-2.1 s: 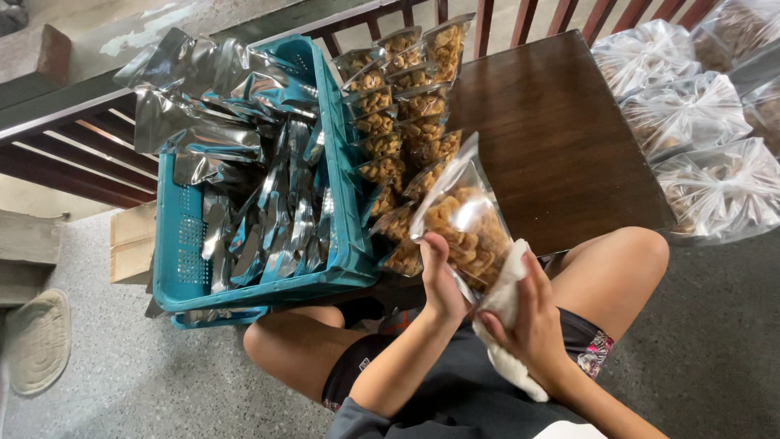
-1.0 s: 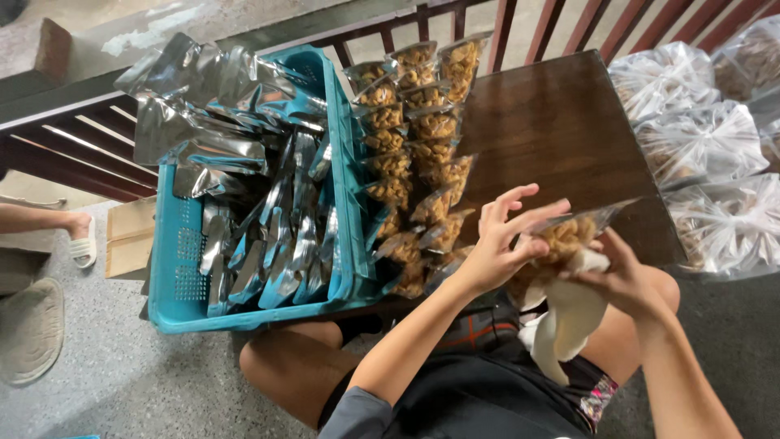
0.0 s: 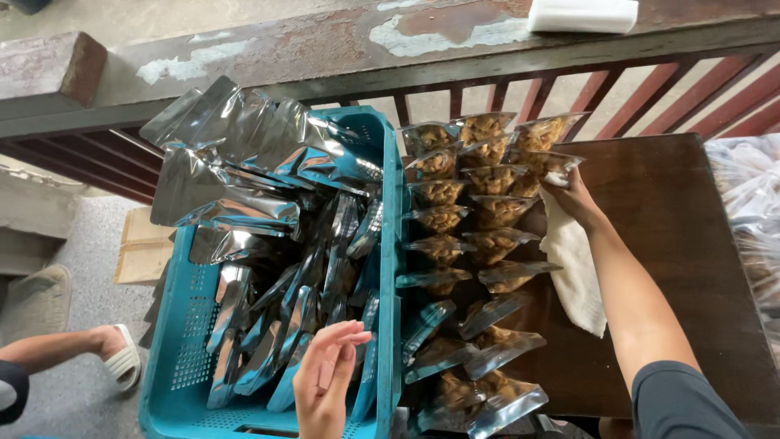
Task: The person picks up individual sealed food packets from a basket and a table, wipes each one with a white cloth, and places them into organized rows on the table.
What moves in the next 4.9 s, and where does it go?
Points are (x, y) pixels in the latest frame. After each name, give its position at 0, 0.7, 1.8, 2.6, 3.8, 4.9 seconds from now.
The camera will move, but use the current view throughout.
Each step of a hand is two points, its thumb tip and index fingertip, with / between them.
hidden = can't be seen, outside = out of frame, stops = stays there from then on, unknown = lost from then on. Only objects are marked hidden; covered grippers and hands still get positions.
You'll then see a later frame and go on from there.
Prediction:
white cloth: (573, 268) (651, 341) outside outside outside outside
clear and silver snack packet: (232, 245) (244, 252) outside outside outside outside
left hand: (349, 346)/(353, 324) (227, 251)/(212, 264) outside outside outside outside
right hand: (541, 181)/(559, 161) (685, 347)/(694, 345) outside outside outside outside

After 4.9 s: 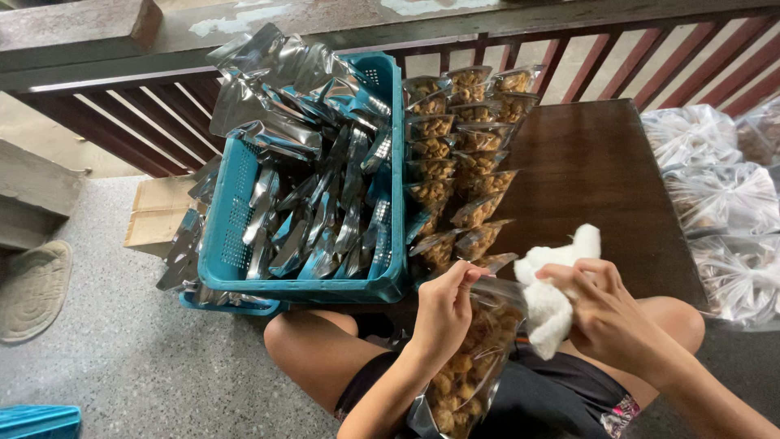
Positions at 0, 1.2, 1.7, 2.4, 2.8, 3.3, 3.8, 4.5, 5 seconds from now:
white cloth: (551, 290) (559, 271) (487, 307) (504, 318) (533, 294) (519, 316) (470, 322) (469, 329) (500, 306)
clear and silver snack packet: (469, 360) (465, 353) (468, 372) (467, 380) (469, 334) (479, 310) (455, 324) (429, 305) (447, 319)
left hand: (475, 268)/(483, 272) (455, 278)/(454, 279) (464, 298)/(470, 286) (464, 290)/(469, 287) (439, 251)/(444, 261) (434, 238)/(414, 225) (485, 312)/(466, 271) (480, 326)/(462, 275) (464, 363)/(451, 299)
right hand: (561, 326)/(548, 286) (546, 285)/(556, 258) (495, 299)/(489, 279) (516, 304)/(507, 283) (497, 312)/(496, 291) (490, 309)/(493, 287) (472, 316)/(486, 241) (445, 340)/(431, 277) (464, 263)/(456, 263)

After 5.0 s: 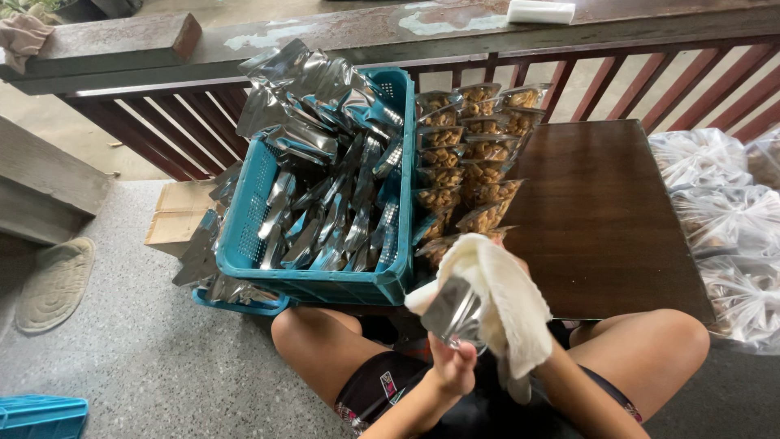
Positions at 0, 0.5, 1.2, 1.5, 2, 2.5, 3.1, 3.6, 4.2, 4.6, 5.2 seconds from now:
white cloth: (506, 302) (499, 334) (477, 319) (468, 361) (510, 345) (488, 315) (477, 331) (615, 350) (581, 216) (535, 187) (540, 225)
clear and silver snack packet: (453, 311) (453, 291) (434, 269) (408, 255) (463, 229) (471, 236) (444, 246) (557, 292) (586, 161) (537, 135) (521, 147)
left hand: (468, 349)/(458, 291) (484, 322)/(494, 311) (448, 325)/(448, 267) (372, 271)/(396, 275) (438, 252)/(379, 219) (438, 286)/(444, 249) (417, 257)/(404, 217) (531, 284)/(539, 254) (550, 202)/(537, 177) (462, 208)/(468, 204) (284, 138)/(284, 145)
right hand: (472, 259)/(464, 260) (468, 311)/(466, 261) (450, 308)/(471, 251) (451, 330)/(464, 266) (539, 320)/(539, 290) (478, 321)/(458, 271) (458, 330)/(489, 270) (603, 296)/(592, 255) (610, 166)/(608, 158) (548, 135)/(549, 131) (560, 206)/(553, 210)

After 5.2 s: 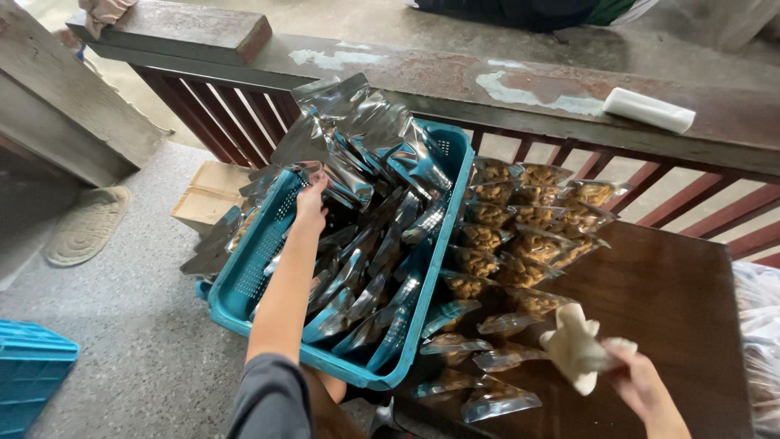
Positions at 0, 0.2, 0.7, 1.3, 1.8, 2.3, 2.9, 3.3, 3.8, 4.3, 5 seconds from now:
white cloth: (575, 348) (594, 389) (575, 414) outside outside outside outside outside outside outside outside
clear and silver snack packet: (335, 187) (337, 184) (337, 274) outside outside outside outside outside outside outside outside
left hand: (323, 172)/(321, 177) (335, 170)/(326, 179) (339, 258)/(338, 265) outside outside/(497, 403) (500, 433)/(489, 427) (489, 430)/(491, 432) outside outside/(484, 436) outside outside
right hand: (606, 336)/(595, 334) (633, 377)/(639, 378) (678, 430)/(636, 411) outside/(521, 435) outside outside outside outside outside outside/(514, 429) outside

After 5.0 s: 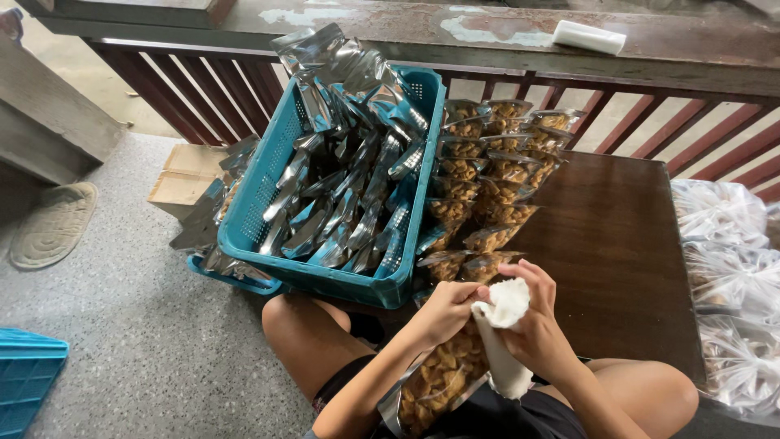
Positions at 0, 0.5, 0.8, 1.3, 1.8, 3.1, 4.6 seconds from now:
white cloth: (503, 327) (524, 322) (548, 307) (479, 298) (499, 317) (498, 325) (486, 333)
clear and silver snack packet: (441, 372) (441, 363) (448, 370) (439, 365) (440, 356) (481, 270) (437, 245)
left hand: (487, 293)/(494, 300) (470, 276)/(471, 291) (467, 283)/(469, 285) (461, 282)/(468, 280) (457, 264)/(453, 271) (497, 275)/(475, 233) (414, 269)/(435, 269)
right hand: (487, 324)/(492, 310) (518, 328)/(525, 316) (560, 281)/(540, 264) (474, 308)/(472, 297) (498, 320)/(490, 299) (502, 330)/(477, 314) (457, 375)/(504, 281)

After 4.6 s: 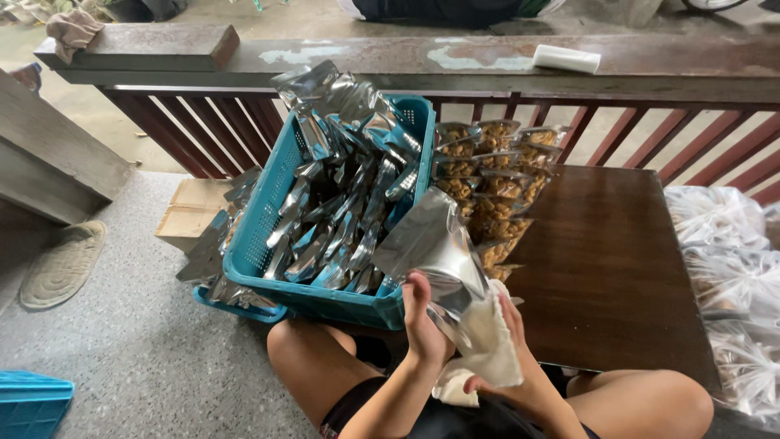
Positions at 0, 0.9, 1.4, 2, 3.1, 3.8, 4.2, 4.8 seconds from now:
white cloth: (487, 348) (480, 354) (478, 375) (612, 385) (554, 255) (537, 309) (466, 268) (454, 266)
clear and silver snack packet: (533, 183) (533, 183) (533, 183) (533, 183) (545, 167) (526, 172) stops
clear and silver snack packet: (436, 262) (475, 274) (434, 280) (595, 320) (527, 204) stops
clear and silver snack packet: (394, 137) (394, 137) (394, 137) (394, 137) (394, 137) (394, 137) (384, 129) (386, 118)
left hand: (414, 284)/(435, 285) (439, 305)/(502, 294) (397, 291)/(411, 262) (589, 308)/(606, 280) (538, 179)/(539, 164) (502, 221)/(507, 209) (367, 126)/(367, 125) (382, 110)/(381, 124)
right hand: (460, 391)/(502, 295) (469, 336)/(483, 280) (471, 365)/(498, 317) (637, 336)/(634, 319) (579, 220)/(577, 220) (533, 312)/(521, 292) (457, 261)/(451, 241) (450, 256)/(447, 233)

